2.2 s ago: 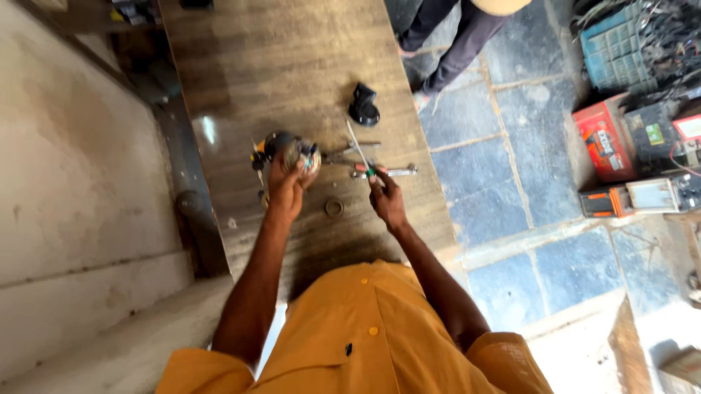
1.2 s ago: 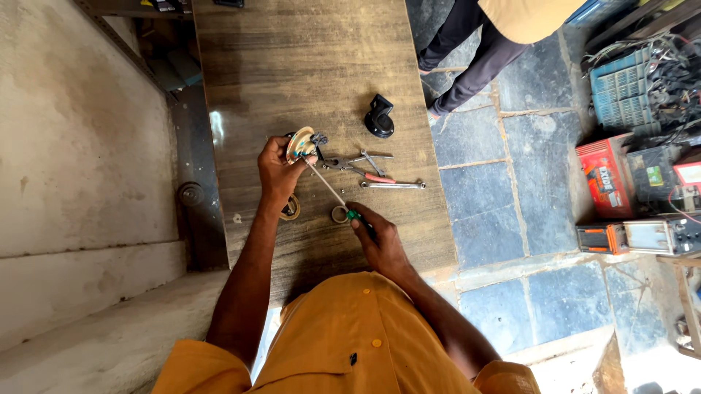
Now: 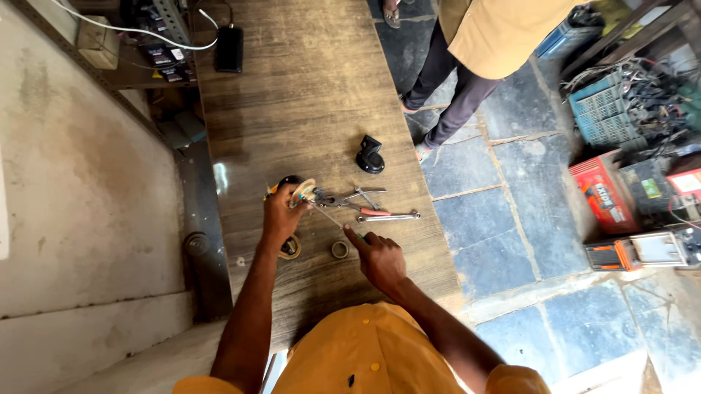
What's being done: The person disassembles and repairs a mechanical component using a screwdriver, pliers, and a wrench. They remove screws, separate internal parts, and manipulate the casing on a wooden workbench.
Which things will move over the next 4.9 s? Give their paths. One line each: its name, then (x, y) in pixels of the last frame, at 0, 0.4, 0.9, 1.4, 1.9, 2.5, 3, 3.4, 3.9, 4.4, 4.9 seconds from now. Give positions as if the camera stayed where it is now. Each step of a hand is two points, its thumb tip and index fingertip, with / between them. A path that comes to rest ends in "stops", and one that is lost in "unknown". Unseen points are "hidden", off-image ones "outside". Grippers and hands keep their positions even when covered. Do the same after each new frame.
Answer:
right hand: (357, 249)/(347, 225) (357, 244)/(345, 225) (353, 243)/(353, 226) (359, 240)/(359, 226) (362, 245)/(365, 230) (353, 251)/(356, 235) (352, 250)/(353, 233) (356, 246)/(354, 227) (359, 248)/(358, 229) (363, 245)/(360, 229) (358, 250)/(357, 234)

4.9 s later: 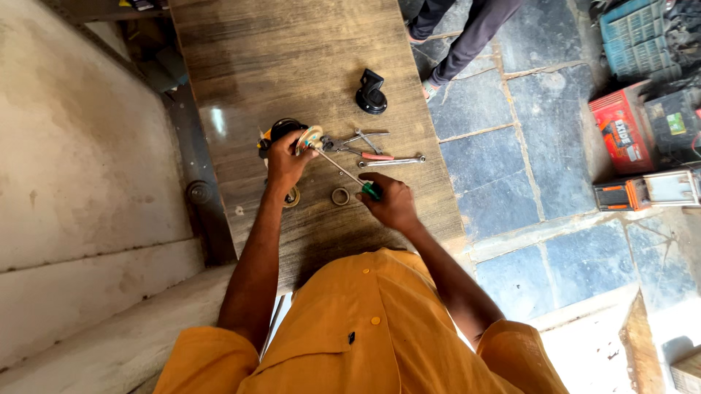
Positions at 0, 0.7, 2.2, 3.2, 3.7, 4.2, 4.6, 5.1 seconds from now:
round brass horn body: (309, 141) (312, 163) (312, 163) (332, 165) (341, 175) (329, 167) (335, 157) (334, 154)
green-handled screwdriver: (352, 176) (295, 150) hidden (351, 165) (352, 153) stops
small silver metal strip: hidden hidden hidden hidden (345, 174) (333, 164) (338, 151) (368, 132)
left hand: (316, 150)/(310, 130) (313, 165)/(309, 153) (312, 168)/(306, 153) (332, 171)/(328, 163) (349, 192)/(335, 163) (306, 149)/(329, 151) (313, 142)/(333, 140) (309, 139)/(336, 138)
right hand: (356, 193)/(355, 177) (377, 174)/(377, 167) (378, 182)/(380, 174) (383, 177)/(385, 171) (346, 165)/(348, 158) (335, 153)/(336, 146) (334, 156)/(342, 148) (372, 136)/(367, 138)

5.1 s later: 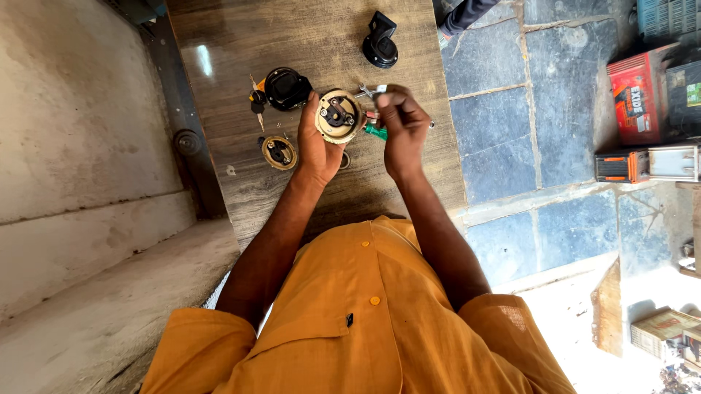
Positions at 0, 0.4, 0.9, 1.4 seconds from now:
right hand: (383, 99)/(377, 100) (397, 98)/(379, 99) (390, 100)/(385, 119) (350, 118)/(356, 107)

